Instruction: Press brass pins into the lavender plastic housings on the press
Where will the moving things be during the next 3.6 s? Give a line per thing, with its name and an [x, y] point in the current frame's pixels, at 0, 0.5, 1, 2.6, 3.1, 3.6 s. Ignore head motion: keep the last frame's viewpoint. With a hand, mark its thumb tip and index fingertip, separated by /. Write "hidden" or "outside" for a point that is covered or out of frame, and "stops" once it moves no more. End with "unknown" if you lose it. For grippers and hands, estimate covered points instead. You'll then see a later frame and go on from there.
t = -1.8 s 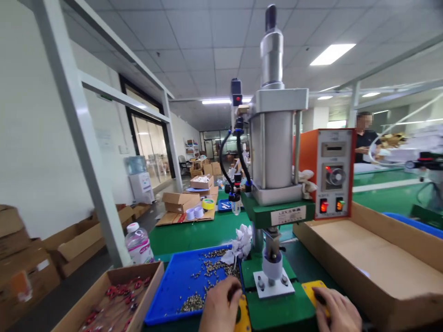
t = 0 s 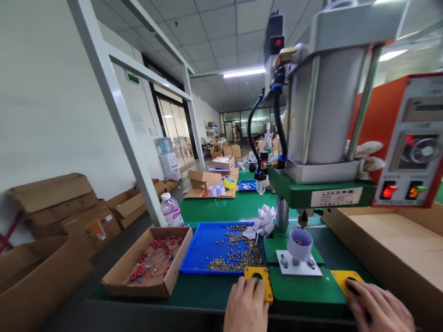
lavender plastic housing: [411, 261] [411, 261] [411, 261] [411, 261] [382, 253] [353, 245]
left hand: [257, 304]/[263, 285] [254, 267]/[259, 266] unknown
right hand: [351, 299]/[348, 284] [349, 292]/[346, 281] [310, 253]/[319, 231] unknown

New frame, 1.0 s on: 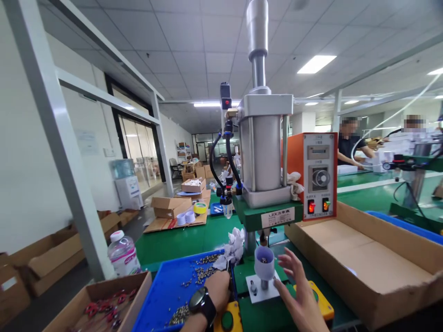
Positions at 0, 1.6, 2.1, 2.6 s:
lavender plastic housing: [352, 272] [352, 272] [331, 267] [309, 261]

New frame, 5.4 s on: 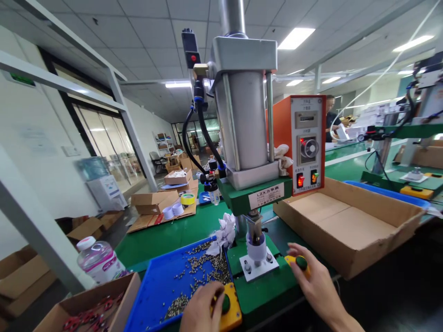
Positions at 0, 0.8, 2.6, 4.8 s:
left hand: [220, 290]/[226, 293] [253, 236]/[255, 238] [214, 285]/[218, 279] unknown
right hand: [291, 261]/[287, 245] [254, 253]/[253, 225] [305, 280]/[300, 269] [311, 202]/[310, 197]

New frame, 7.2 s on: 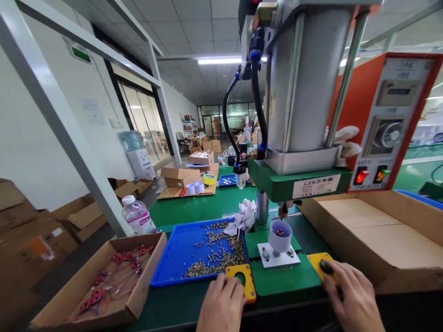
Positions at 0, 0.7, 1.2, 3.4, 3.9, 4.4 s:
lavender plastic housing: [280, 236] [280, 236] [278, 232] [279, 237] [279, 237] [292, 259]
left hand: [236, 296]/[244, 297] [236, 271]/[241, 269] [275, 225]/[276, 227] [237, 284]/[239, 264] [218, 264]/[211, 244] [218, 261]/[212, 242]
right hand: [326, 282]/[325, 265] [327, 277]/[326, 262] [273, 238]/[279, 212] unknown

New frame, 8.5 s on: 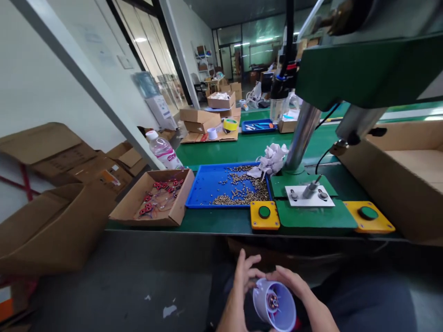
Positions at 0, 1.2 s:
red-handled screwdriver: [296, 324] [290, 309]
left hand: outside/[241, 252] [245, 264]/[264, 251]

